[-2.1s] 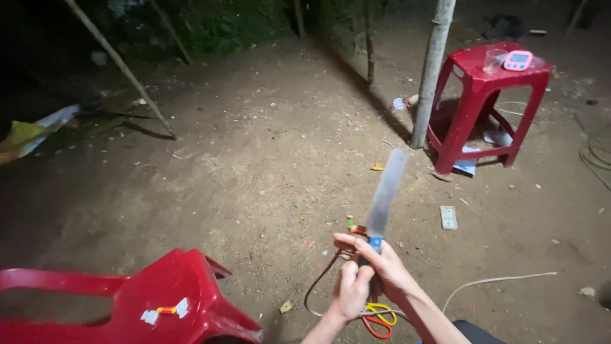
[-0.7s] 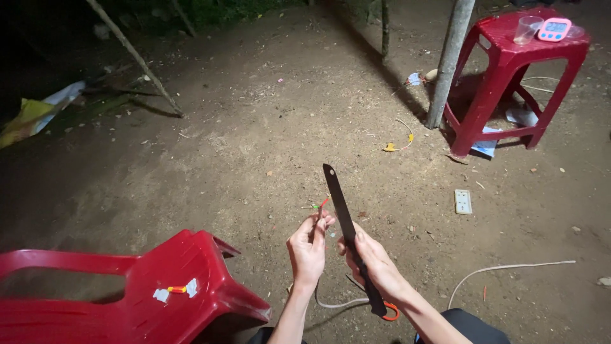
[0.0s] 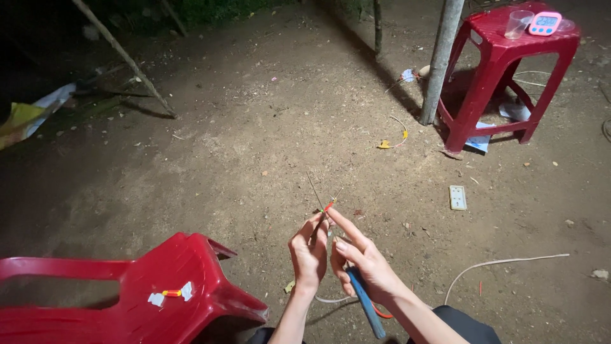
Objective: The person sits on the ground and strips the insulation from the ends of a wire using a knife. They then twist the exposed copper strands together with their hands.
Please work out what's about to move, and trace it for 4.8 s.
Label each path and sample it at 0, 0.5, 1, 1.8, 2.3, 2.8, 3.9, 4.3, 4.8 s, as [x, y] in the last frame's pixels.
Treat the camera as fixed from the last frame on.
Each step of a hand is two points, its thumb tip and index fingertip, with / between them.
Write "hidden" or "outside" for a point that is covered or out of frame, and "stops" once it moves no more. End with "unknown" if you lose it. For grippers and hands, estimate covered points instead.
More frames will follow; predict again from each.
knife with blue handle: [347, 260] [347, 258] [354, 251] [365, 251] [364, 252] [363, 251] [363, 251] stops
grey cable with red and green wire ends: [321, 220] [320, 222] [331, 219] [338, 220] [339, 221] [339, 220] [339, 224] [341, 222] [344, 222]
left hand: [323, 230]/[326, 215] [325, 231]/[331, 223] [328, 228]/[332, 219] [335, 229]/[339, 222] [336, 230]/[341, 223] [337, 231]/[339, 224] [337, 233]/[342, 232] [338, 234]/[341, 224] [340, 235]/[346, 224]
right hand: [337, 243]/[328, 209] [340, 242]/[328, 214] [352, 227]/[341, 228] [362, 222]/[362, 245] [361, 223]/[348, 234] [359, 222]/[364, 250] [360, 225]/[363, 248] [363, 224]/[367, 250] [365, 226]/[363, 248]

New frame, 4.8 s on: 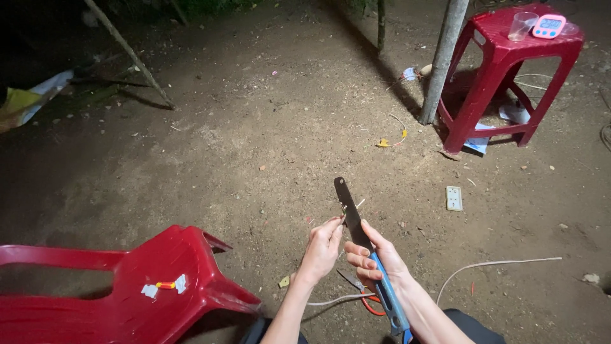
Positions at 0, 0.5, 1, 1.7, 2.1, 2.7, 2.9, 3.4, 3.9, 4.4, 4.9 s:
knife with blue handle: [367, 248] [363, 249] [362, 250] [359, 254] [343, 252] [337, 254] [344, 253] [354, 253] [346, 256] [338, 263] [333, 262]
grey cable with red and green wire ends: [344, 217] [340, 219] [340, 218] [341, 219] [332, 221] [322, 224] [321, 224] [324, 223] [317, 222] [320, 226] [322, 219]
left hand: [339, 230]/[346, 219] [334, 227]/[343, 220] [335, 228]/[341, 220] [338, 230]/[341, 222] [332, 217]/[330, 230] [320, 219]/[329, 235] [319, 219]/[324, 235] [318, 219]/[326, 234] [309, 220]/[323, 224] [313, 224]/[326, 225] [320, 219]/[331, 222]
right hand: [365, 221]/[362, 243] [361, 225]/[346, 222] [361, 225]/[349, 234] [359, 227]/[347, 227] [345, 229]/[337, 216] [335, 233]/[325, 220] [340, 228]/[323, 221] [344, 226]/[323, 224] [333, 241]/[323, 219] [330, 245]/[322, 218] [337, 242]/[327, 219]

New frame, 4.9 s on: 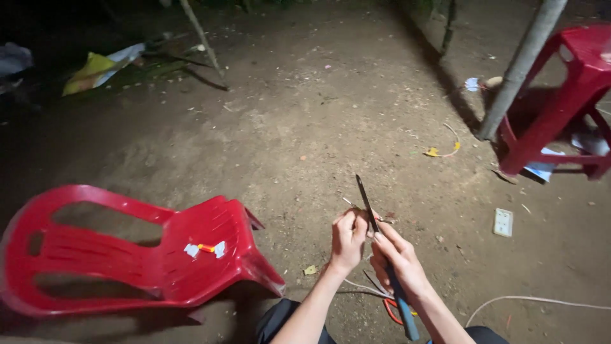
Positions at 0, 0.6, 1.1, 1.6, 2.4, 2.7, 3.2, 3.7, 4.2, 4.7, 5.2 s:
knife with blue handle: [384, 254] [375, 257] [403, 245] [407, 235] [253, 210] [187, 250] [185, 260] [225, 241] stops
grey cable with red and green wire ends: [366, 215] [361, 216] [389, 207] [395, 210] [407, 214] [410, 213] [407, 215] [395, 222] [389, 208] [390, 212] [397, 217]
left hand: [365, 214]/[374, 220] [363, 213]/[373, 221] [388, 224]/[381, 229] [412, 253]/[404, 244] [279, 235]/[273, 221] [205, 261]/[201, 268] [193, 269]/[180, 273] [389, 213]/[379, 203] [393, 204]/[395, 208] [394, 209]/[394, 209] [399, 213]/[390, 230]
right hand: [379, 240]/[371, 216] [374, 237]/[361, 219] [399, 216]/[391, 228] [419, 209]/[400, 201] [432, 211]/[413, 204] [436, 215]/[417, 207] [431, 217]/[411, 210] [420, 208]/[399, 222] [430, 206]/[411, 207] [382, 219]/[386, 234] [397, 218]/[392, 237]

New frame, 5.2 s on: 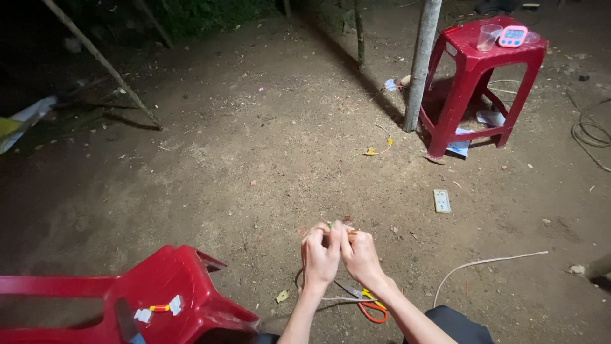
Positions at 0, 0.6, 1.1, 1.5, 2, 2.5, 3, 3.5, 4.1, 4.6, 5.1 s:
left hand: [337, 226]/[334, 244] [329, 225]/[344, 230] [328, 226]/[337, 247] [334, 225]/[342, 239] [328, 226]/[336, 243] [325, 227]/[335, 241] [331, 225]/[338, 240] [325, 223]/[333, 241] [324, 223]/[331, 240] [324, 216]/[336, 240] [324, 220]/[332, 247]
right hand: [339, 230]/[339, 249] [336, 226]/[332, 247] [338, 226]/[337, 248] [342, 225]/[340, 250] [340, 224]/[337, 246] [338, 222]/[339, 248] [335, 227]/[330, 248] [339, 223]/[336, 247] [340, 223]/[337, 245] [327, 219]/[336, 253] [336, 222]/[337, 251]

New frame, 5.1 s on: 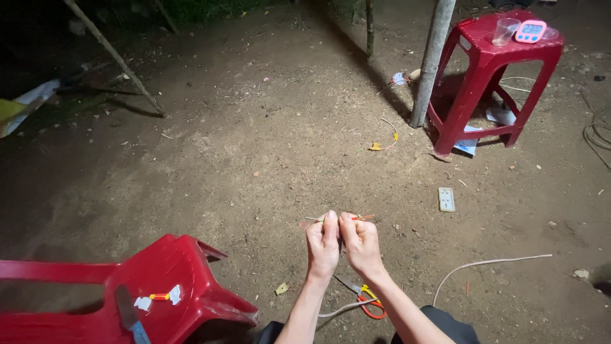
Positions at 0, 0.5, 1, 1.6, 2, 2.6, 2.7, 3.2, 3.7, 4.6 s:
left hand: [330, 214]/[337, 240] [332, 217]/[339, 237] [332, 214]/[339, 234] [334, 215]/[344, 236] [335, 215]/[344, 238] [338, 219]/[343, 238] [340, 219]/[345, 238] [342, 218]/[354, 225] [333, 216]/[344, 240] [338, 220]/[343, 237]

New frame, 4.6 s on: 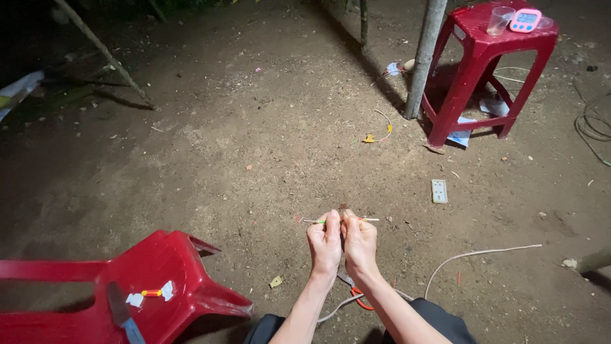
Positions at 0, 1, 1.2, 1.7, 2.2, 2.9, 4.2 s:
grey cable with red and green wire ends: [341, 221] [339, 210] [335, 208] [338, 210] [336, 211] [337, 215] [336, 217]
left hand: [335, 215]/[340, 232] [338, 216]/[339, 209] [334, 213]/[332, 205] [331, 211]/[332, 207] [340, 214]/[337, 208] [331, 211]/[336, 233] [328, 210]/[336, 231]
right hand: [349, 215]/[344, 233] [341, 216]/[340, 226] [341, 216]/[344, 209] [347, 208]/[341, 205] [348, 206]/[341, 205] [339, 209]/[343, 241] [347, 207]/[346, 234]

